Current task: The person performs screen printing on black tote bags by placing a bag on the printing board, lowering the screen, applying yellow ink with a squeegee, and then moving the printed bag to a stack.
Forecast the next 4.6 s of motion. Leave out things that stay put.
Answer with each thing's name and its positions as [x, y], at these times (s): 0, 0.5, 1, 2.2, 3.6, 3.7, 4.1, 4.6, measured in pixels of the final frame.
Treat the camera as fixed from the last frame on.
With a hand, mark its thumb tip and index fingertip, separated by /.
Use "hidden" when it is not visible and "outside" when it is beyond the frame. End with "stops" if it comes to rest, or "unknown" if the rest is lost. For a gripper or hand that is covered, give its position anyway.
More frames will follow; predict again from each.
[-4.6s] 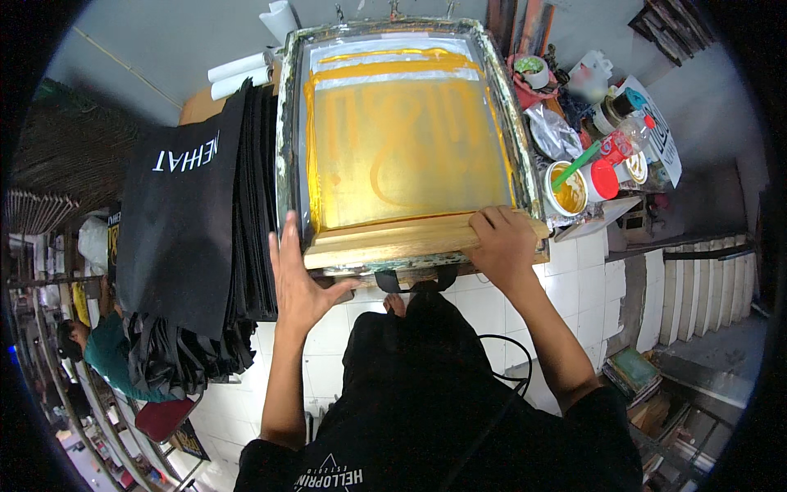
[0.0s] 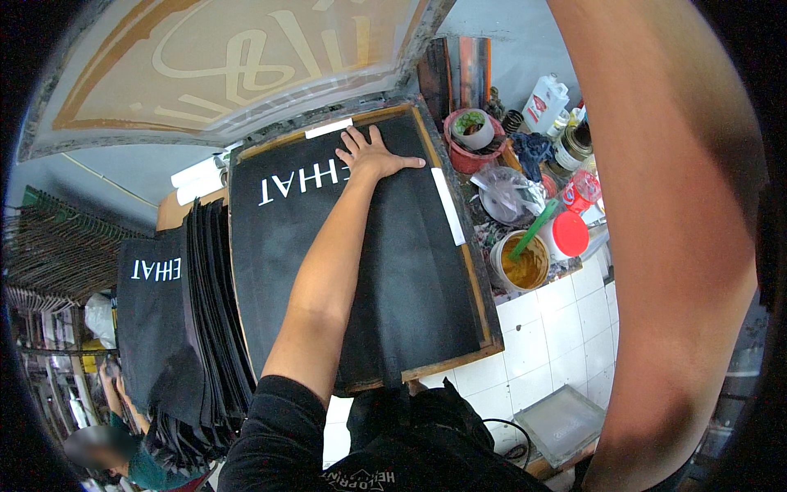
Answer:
wooden squeegee: hidden hidden hidden [351, 330] [300, 163] [308, 166] [314, 207] [332, 304]
screen printing frame: hidden hidden [221, 87] [340, 237] [339, 248] stops
black tote bag with white lettering: [363, 252] [361, 248] [363, 275] hidden hidden hidden hidden hidden
left hand: [423, 168]/[369, 128] [421, 161]/[369, 123] [342, 138]/[320, 106] [298, 389]/[319, 382] [258, 184]/[250, 174] [261, 189]/[253, 180] [263, 231]/[253, 220] [275, 325]/[264, 311]

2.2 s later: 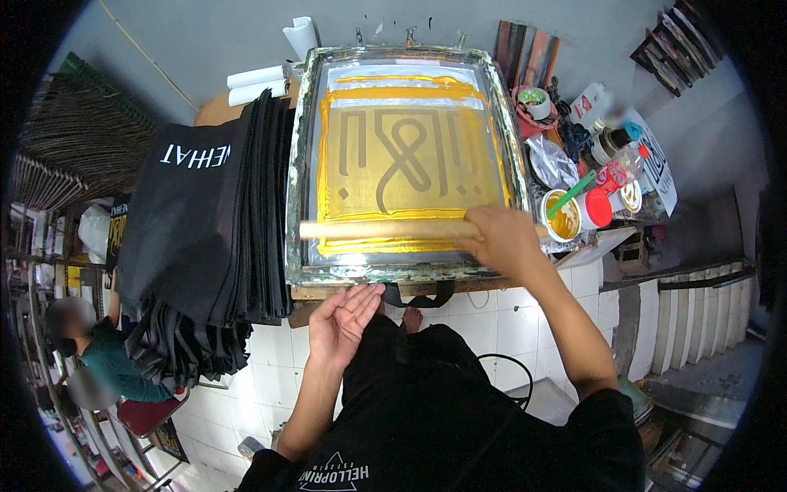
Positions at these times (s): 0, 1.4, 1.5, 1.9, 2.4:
wooden squeegee: [418, 230] [393, 80] [400, 84] [403, 116] [408, 200]
left hand: [340, 289]/[364, 286] [350, 86]/[341, 76] [351, 91]/[341, 83] [349, 123]/[339, 112] [342, 210]/[334, 194]
right hand: [464, 244]/[472, 225] [423, 92]/[445, 79] [425, 96]/[448, 83] [427, 131]/[454, 114] [442, 210]/[467, 196]

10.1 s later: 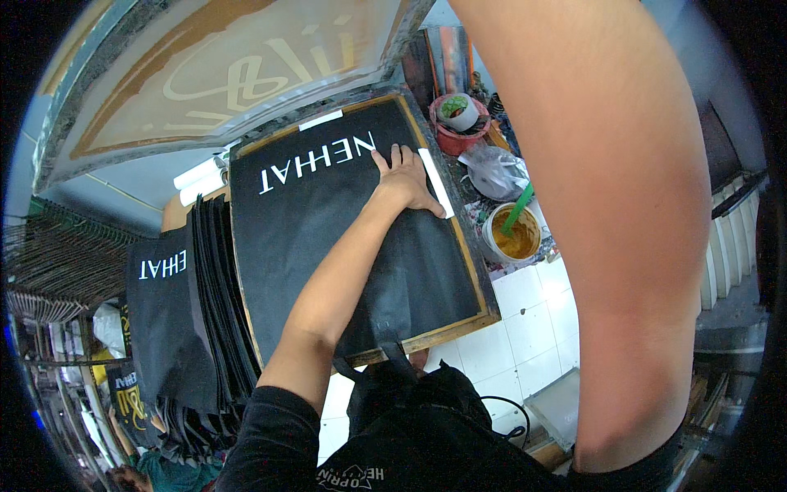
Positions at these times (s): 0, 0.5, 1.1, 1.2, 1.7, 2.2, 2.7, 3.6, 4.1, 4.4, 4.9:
wooden squeegee: hidden hidden [315, 289] [329, 304] [337, 286] [350, 309] [310, 161] [308, 121] [306, 128] [296, 147] [285, 209]
screen printing frame: hidden [224, 77] [328, 204] [336, 215] [337, 216] [344, 218] [343, 229] stops

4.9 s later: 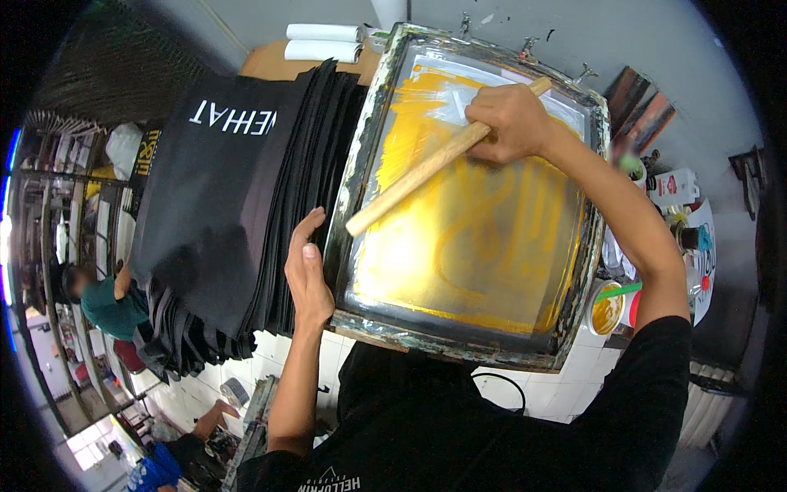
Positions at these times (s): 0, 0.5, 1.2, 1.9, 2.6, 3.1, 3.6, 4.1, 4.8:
wooden squeegee: [453, 151] [472, 206] [514, 82] [544, 112] [563, 218] [542, 154] [495, 139] [498, 99] [494, 169]
left hand: [306, 244]/[321, 217] [301, 244]/[317, 218] [307, 238]/[321, 220] [328, 236]/[329, 218] [344, 241]/[335, 213] [339, 248]/[334, 219] [373, 149]/[356, 110] [440, 84]/[435, 70] [423, 156]/[414, 137]
right hand: [475, 147]/[481, 123] [505, 191]/[499, 167] [527, 95]/[540, 80] [547, 128]/[576, 132] [559, 254]/[581, 269] [552, 172]/[568, 178] [513, 157]/[529, 143] [531, 126]/[557, 118] [513, 191]/[550, 184]

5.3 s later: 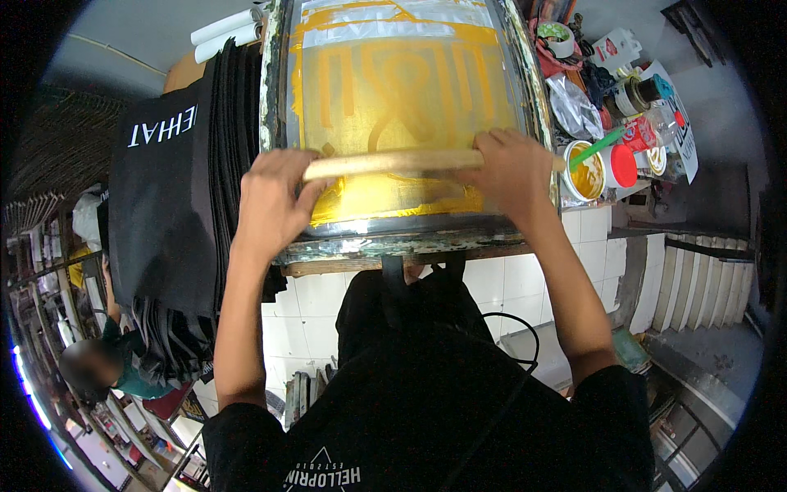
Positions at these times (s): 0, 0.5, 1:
wooden squeegee: [408, 164] [423, 220] [420, 168]
screen printing frame: [403, 111] [403, 111] [406, 64]
left hand: [326, 180]/[314, 163] [340, 260]/[291, 202] [290, 261]/[114, 254]
right hand: [452, 173]/[483, 155] [471, 229]/[481, 211] [559, 167]/[571, 140]

